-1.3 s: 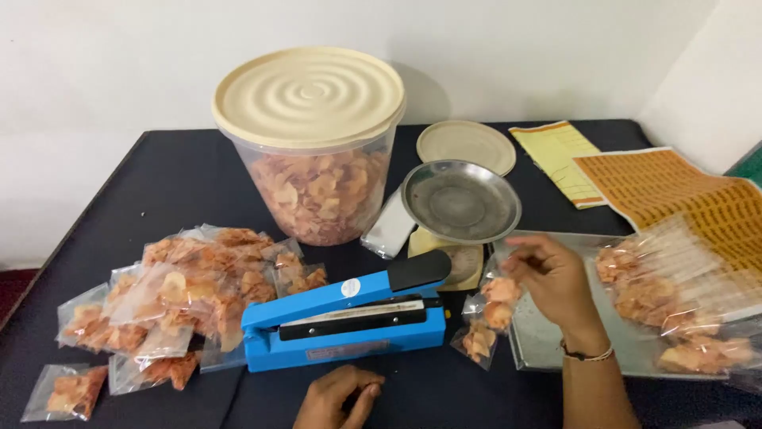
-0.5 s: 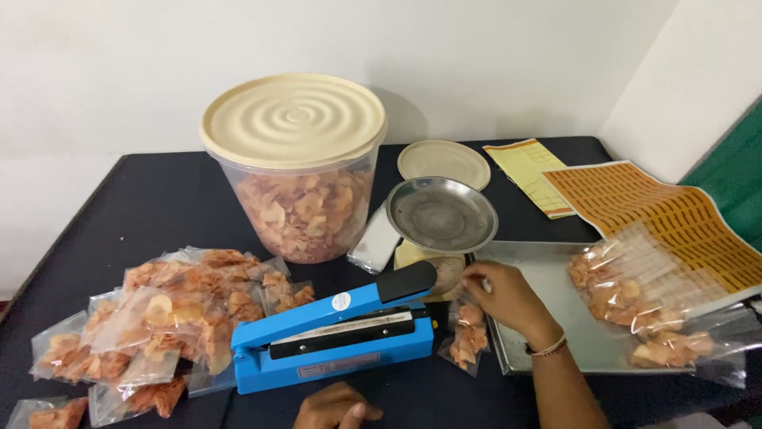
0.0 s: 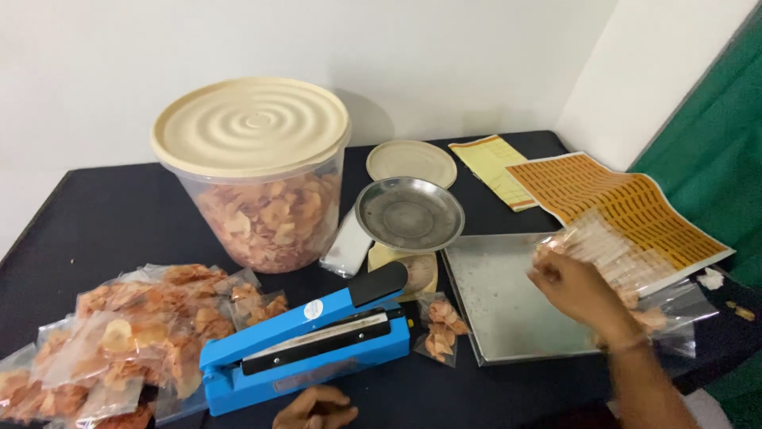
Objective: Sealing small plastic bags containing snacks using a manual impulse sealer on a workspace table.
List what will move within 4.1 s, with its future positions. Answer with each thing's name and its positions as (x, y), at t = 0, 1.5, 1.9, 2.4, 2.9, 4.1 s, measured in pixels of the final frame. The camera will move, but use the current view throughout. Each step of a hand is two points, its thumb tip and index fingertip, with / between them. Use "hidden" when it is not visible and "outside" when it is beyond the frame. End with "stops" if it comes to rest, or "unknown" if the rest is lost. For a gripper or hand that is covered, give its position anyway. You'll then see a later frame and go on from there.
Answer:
small clear bag of chips: hidden (580, 307) (368, 406) (332, 380) (347, 380) (345, 385)
left hand: (324, 403)/(345, 404) (336, 404)/(353, 402) outside/(352, 371) (341, 391)/(340, 367) (345, 387)/(347, 380) (356, 418)/(348, 385)
right hand: (532, 274)/(537, 279) (587, 315)/(575, 313) (388, 366)/(380, 385) (352, 376)/(342, 370) (369, 377)/(367, 369) (370, 380)/(365, 366)

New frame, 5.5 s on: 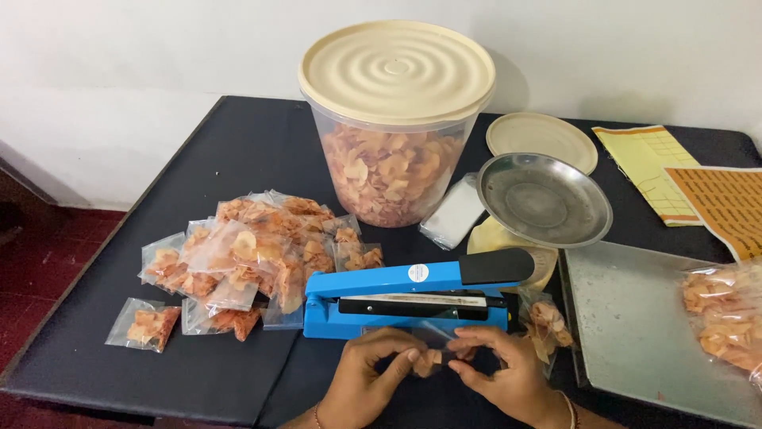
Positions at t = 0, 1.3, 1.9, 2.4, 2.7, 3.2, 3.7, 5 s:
small clear bag of chips: (431, 352) (437, 339) (430, 334) stops
left hand: (419, 348)/(429, 361) (438, 401)/(453, 381) (437, 370)/(444, 348) (430, 367)/(439, 349) (425, 364)/(432, 345) (419, 356)/(427, 344) stops
right hand: (452, 365)/(457, 329) (463, 346)/(468, 335) (454, 361)/(443, 332) (455, 355)/(445, 319) (453, 358)/(445, 317) (459, 353)/(450, 323) (508, 330)/(500, 313) (443, 255)/(417, 241)

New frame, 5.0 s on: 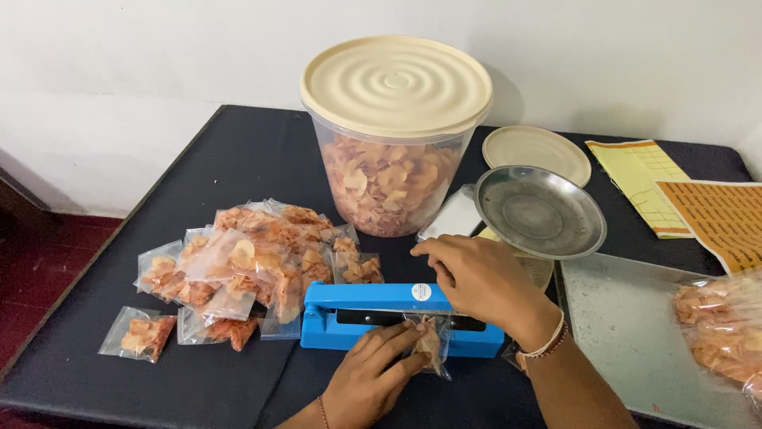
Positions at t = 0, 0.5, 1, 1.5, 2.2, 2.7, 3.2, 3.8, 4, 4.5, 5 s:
left hand: (421, 369)/(427, 355) (420, 369)/(428, 355) (418, 370)/(427, 355) (422, 378)/(430, 362) (427, 425)/(443, 377) (431, 427)/(443, 378) (431, 415)/(440, 373) (424, 388)/(435, 368) (425, 389)/(435, 369) (423, 391)/(434, 369) (416, 379)/(420, 356)
right hand: (441, 266)/(415, 252) (419, 266)/(423, 258) (413, 272)/(420, 277) (411, 276)/(439, 306) (409, 278)/(437, 307) (409, 279)/(432, 301) (409, 280)/(425, 287) (423, 262)/(415, 266) (451, 250)/(430, 252) (469, 329)/(461, 332) (455, 348)/(469, 348)

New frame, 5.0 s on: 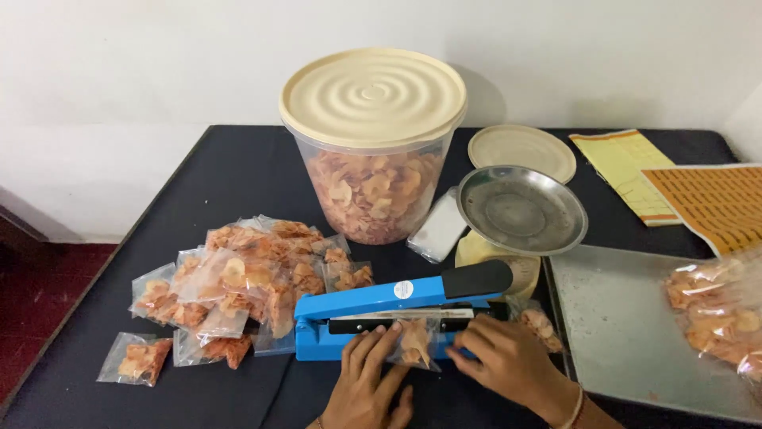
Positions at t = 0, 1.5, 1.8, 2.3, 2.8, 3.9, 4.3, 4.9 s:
left hand: (412, 382)/(415, 360) (431, 413)/(436, 415) outside (416, 393)/(426, 359) (415, 392)/(419, 377) (417, 397)/(423, 371) (416, 398)/(422, 376) (418, 393)/(418, 354)
right hand: (449, 349)/(463, 348) (443, 330)/(441, 329) (446, 329)/(445, 326) (447, 328)/(443, 320) (449, 327)/(443, 320) (447, 328)/(440, 321) (447, 327)/(439, 321) (441, 341)/(436, 336)

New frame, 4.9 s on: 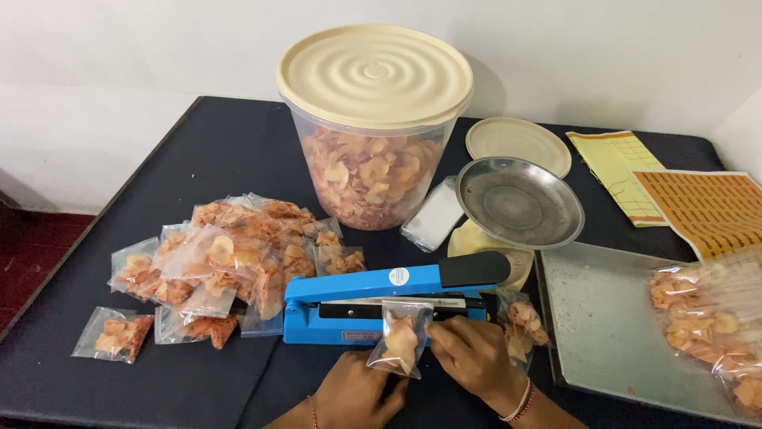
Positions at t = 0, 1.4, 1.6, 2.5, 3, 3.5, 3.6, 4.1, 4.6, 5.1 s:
small clear bag of chips: (400, 340) (406, 361) (399, 356) (414, 358) (408, 370) (415, 383) (414, 381) (413, 382) (415, 372) (418, 370)
left hand: (406, 382)/(408, 344) (413, 394)/(405, 324) (405, 382)/(403, 324) (396, 366)/(406, 341) (403, 364)/(408, 358) (416, 373)/(420, 379) (416, 372)/(420, 378) (414, 372)/(420, 372) (405, 360)/(409, 361) (407, 361)/(407, 352)
right hand: (432, 331)/(429, 326) (425, 388)/(409, 377) (438, 369)/(434, 356) (435, 352)/(432, 348) (421, 373)/(418, 356) (420, 376)/(423, 375) (420, 375)/(422, 370) (422, 377)/(426, 379) (431, 360)/(431, 364) (433, 358)/(433, 361)

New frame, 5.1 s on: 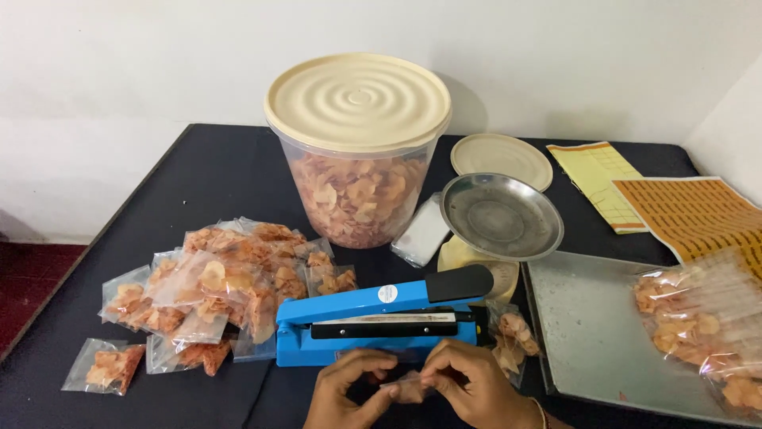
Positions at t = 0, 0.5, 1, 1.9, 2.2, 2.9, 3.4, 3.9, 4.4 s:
small clear bag of chips: (408, 386) (485, 371) (513, 321) (520, 320) stops
small clear bag of chips: hidden hidden hidden (668, 289) (665, 289) (545, 379) (387, 372) (382, 377) (382, 371)
left hand: (396, 378)/(396, 368) (408, 401)/(404, 367) (402, 392)/(401, 394) (404, 396)/(397, 415) (408, 397)/(401, 417) (418, 418)/(415, 379) (398, 387)/(399, 374) (387, 369)/(395, 366) (384, 363)/(393, 366)
right hand: (422, 373)/(422, 376) (509, 352)/(503, 364) (526, 294)/(519, 291) (679, 277)/(696, 250) (682, 290)/(675, 280) (564, 389)/(555, 376) (385, 401)/(376, 392) (407, 393)/(394, 370) (408, 385)/(387, 359)

